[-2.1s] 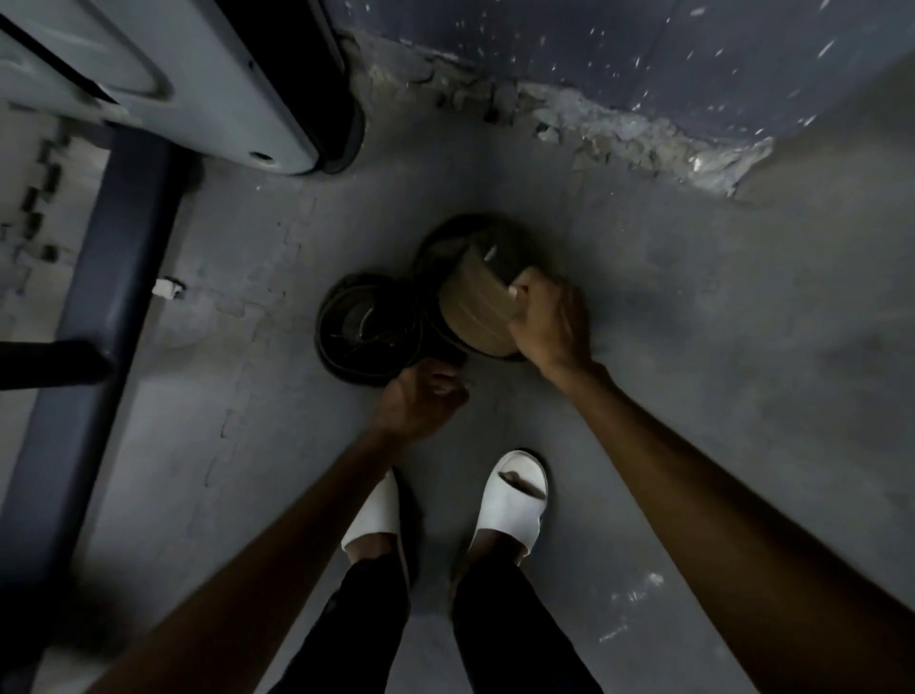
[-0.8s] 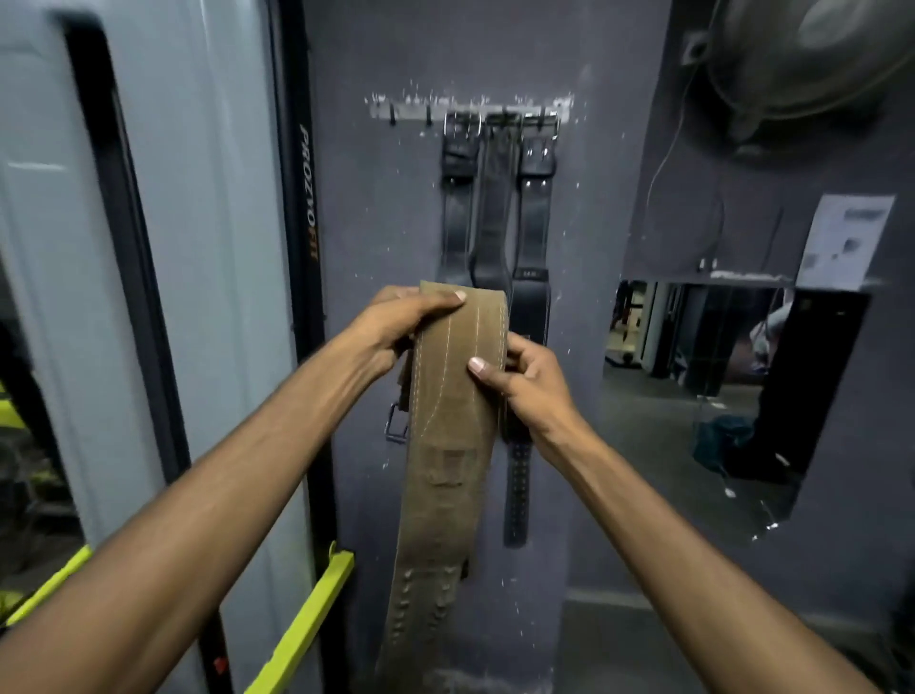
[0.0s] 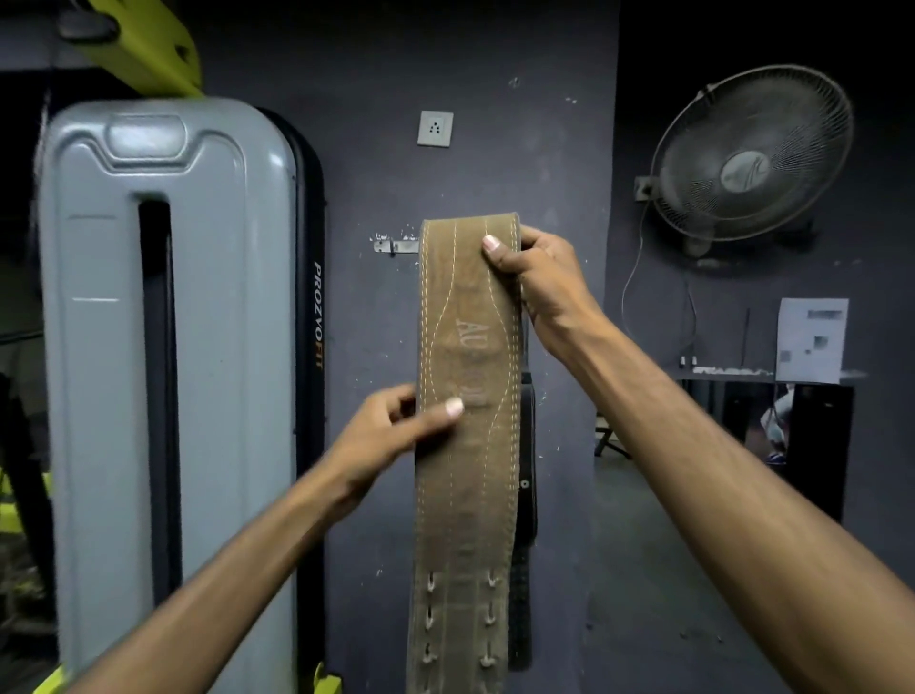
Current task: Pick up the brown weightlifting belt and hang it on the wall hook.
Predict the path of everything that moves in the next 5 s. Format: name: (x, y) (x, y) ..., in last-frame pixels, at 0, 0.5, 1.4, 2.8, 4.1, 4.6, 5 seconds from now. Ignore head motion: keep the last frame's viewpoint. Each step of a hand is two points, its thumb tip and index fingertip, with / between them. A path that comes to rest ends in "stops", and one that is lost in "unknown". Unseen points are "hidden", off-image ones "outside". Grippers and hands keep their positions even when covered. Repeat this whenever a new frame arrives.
brown leather weightlifting belt: (467, 393) (466, 386) (464, 468) (423, 387) (421, 345) (415, 363) (422, 501)
left hand: (462, 414)/(462, 404) (467, 238)/(466, 232) (433, 259)/(465, 308) (424, 336)/(431, 311) (414, 271)/(403, 248) (403, 307)/(394, 285) (392, 377)/(388, 354)
right hand: (485, 250)/(475, 244) (469, 414)/(469, 384) (490, 301)/(475, 282) (443, 305)/(436, 313) (428, 268)/(442, 249) (420, 297)/(430, 282) (413, 357)/(422, 342)

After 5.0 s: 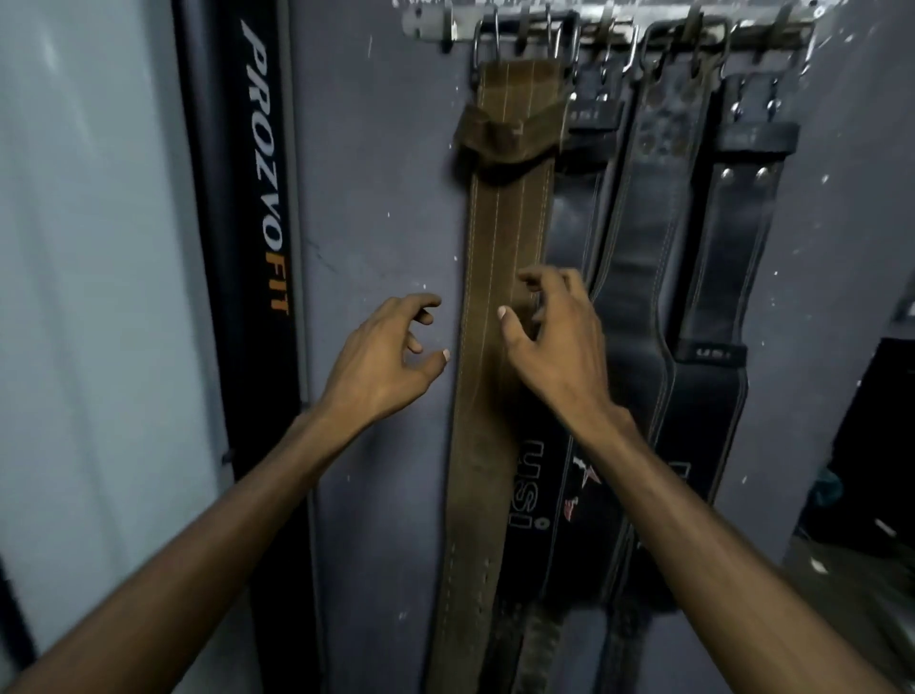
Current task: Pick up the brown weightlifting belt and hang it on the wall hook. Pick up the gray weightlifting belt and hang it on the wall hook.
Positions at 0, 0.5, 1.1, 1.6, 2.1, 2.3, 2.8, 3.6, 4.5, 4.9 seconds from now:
left hand: (447, 350)/(437, 294) outside/(423, 652) outside outside outside outside outside unknown
right hand: (502, 308)/(523, 268) (491, 648)/(494, 618) outside outside outside outside outside unknown

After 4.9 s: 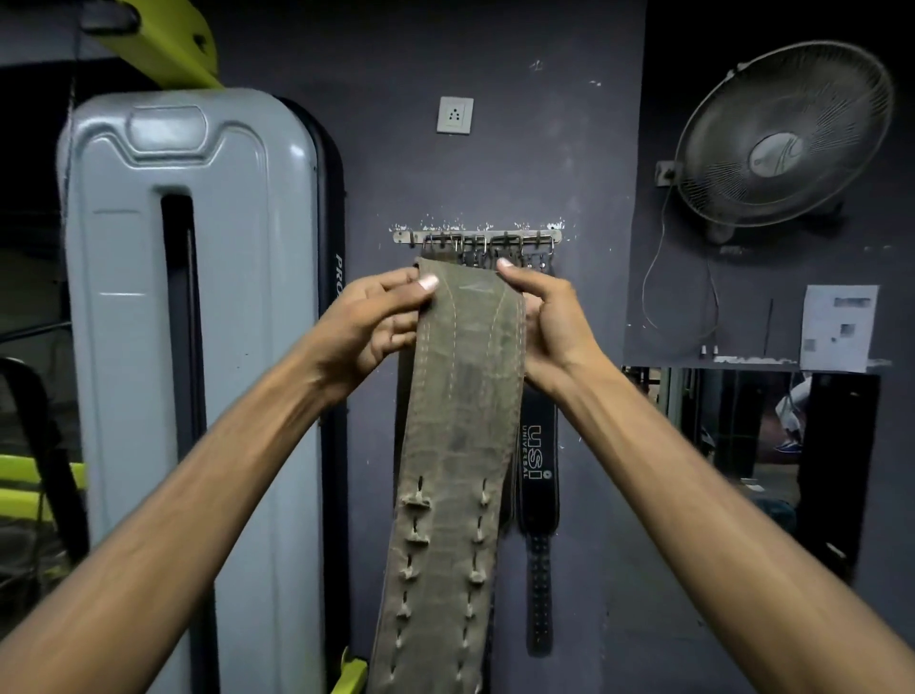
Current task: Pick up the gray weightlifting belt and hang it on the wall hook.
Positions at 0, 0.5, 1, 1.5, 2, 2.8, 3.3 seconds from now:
gray weightlifting belt: (460, 422) (475, 436) (477, 444) (487, 444) (441, 408) (397, 347) (409, 332)
left hand: (433, 284)/(453, 297) (461, 294)/(468, 285) (449, 274)/(496, 328) (477, 359)/(483, 326) (425, 313)/(429, 334) (401, 274)/(394, 267) (403, 251)/(396, 250)
right hand: (488, 263)/(464, 289) (503, 344)/(489, 347) (517, 321)/(501, 298) (521, 305)/(486, 338) (450, 337)/(447, 320) (412, 274)/(422, 276) (418, 246)/(434, 234)

